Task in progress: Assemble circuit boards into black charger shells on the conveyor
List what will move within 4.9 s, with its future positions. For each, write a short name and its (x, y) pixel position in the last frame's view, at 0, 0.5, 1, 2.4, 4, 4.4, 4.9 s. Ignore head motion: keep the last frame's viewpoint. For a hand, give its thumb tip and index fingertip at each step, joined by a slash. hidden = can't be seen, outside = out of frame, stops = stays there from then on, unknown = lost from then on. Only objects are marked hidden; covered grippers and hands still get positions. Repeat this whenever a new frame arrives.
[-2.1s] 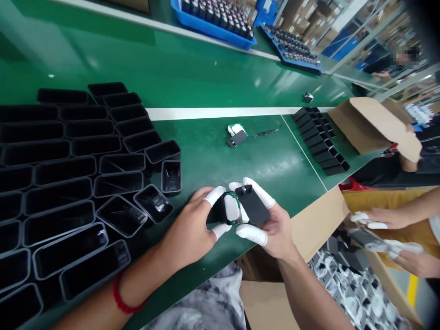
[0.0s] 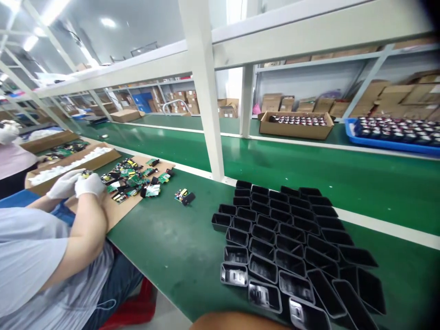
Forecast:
right hand: (299, 293)/(308, 260) outside unknown

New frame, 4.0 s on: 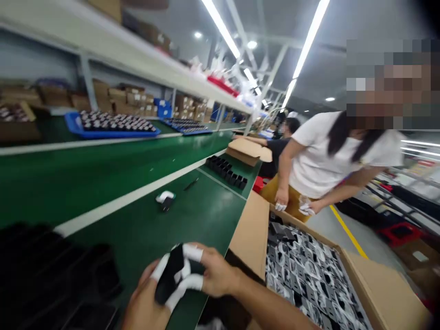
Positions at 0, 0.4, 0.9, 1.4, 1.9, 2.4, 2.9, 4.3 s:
black charger shell: (167, 284) (176, 282) (178, 283) (178, 282) (179, 282) (179, 283) (180, 281) (175, 280)
left hand: (169, 284)/(174, 263) (179, 291)/(177, 258) (176, 294)/(177, 260) (176, 292)/(178, 258) (178, 294)/(179, 260) (178, 294)/(182, 264) (181, 290)/(180, 260) (179, 282)/(175, 259)
right hand: (180, 302)/(173, 262) (192, 288)/(186, 249) (195, 283)/(183, 251) (196, 279)/(187, 247) (196, 281)/(185, 250) (191, 298)/(179, 253) (182, 280)/(183, 248) (193, 257)/(183, 250)

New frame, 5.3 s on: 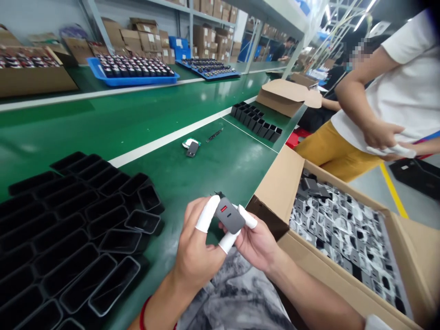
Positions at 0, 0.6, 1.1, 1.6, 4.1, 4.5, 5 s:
circuit board with white pad and black cover: (230, 216) (237, 163) (182, 109) (193, 93) stops
black charger shell: (224, 218) (232, 166) (175, 114) (192, 98) stops
circuit board with white pad and black cover: (190, 147) (190, 147) (190, 147) (190, 147) (221, 183) (228, 183) (210, 202)
black charger shell: (149, 198) (149, 198) (149, 198) (149, 198) (149, 195) (159, 214) (166, 206)
left hand: (228, 222)/(223, 199) (214, 217)/(210, 198) (209, 228)/(213, 211) (203, 225)/(212, 210) (157, 214)/(170, 202) (206, 215)/(206, 205) (226, 217)/(213, 186)

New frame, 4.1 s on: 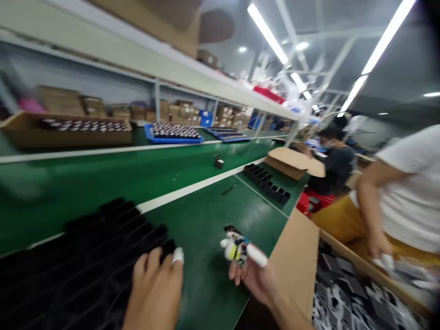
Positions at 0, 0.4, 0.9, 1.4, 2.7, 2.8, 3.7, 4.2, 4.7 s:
circuit board with white pad and black cover: (236, 247) (243, 248) (227, 270) (243, 290) (234, 270) (233, 269) (234, 258) (231, 261) (228, 265)
black charger shell: (168, 249) (175, 274) (183, 267) (183, 267) (217, 271) (216, 270) (220, 265) stops
left hand: (172, 275)/(185, 261) (218, 286)/(219, 271) (241, 292)/(229, 252) outside/(242, 263) (222, 291)/(219, 255) (221, 290)/(219, 253) (224, 285)/(218, 252) (218, 287)/(220, 256) (221, 283)/(221, 257)
right hand: (244, 244)/(229, 244) (254, 240)/(238, 238) (250, 271)/(247, 242) (252, 314)/(241, 264) (243, 299)/(234, 252) (241, 296)/(230, 251) (241, 281)/(232, 240) (237, 282)/(227, 241) (234, 289)/(224, 244)

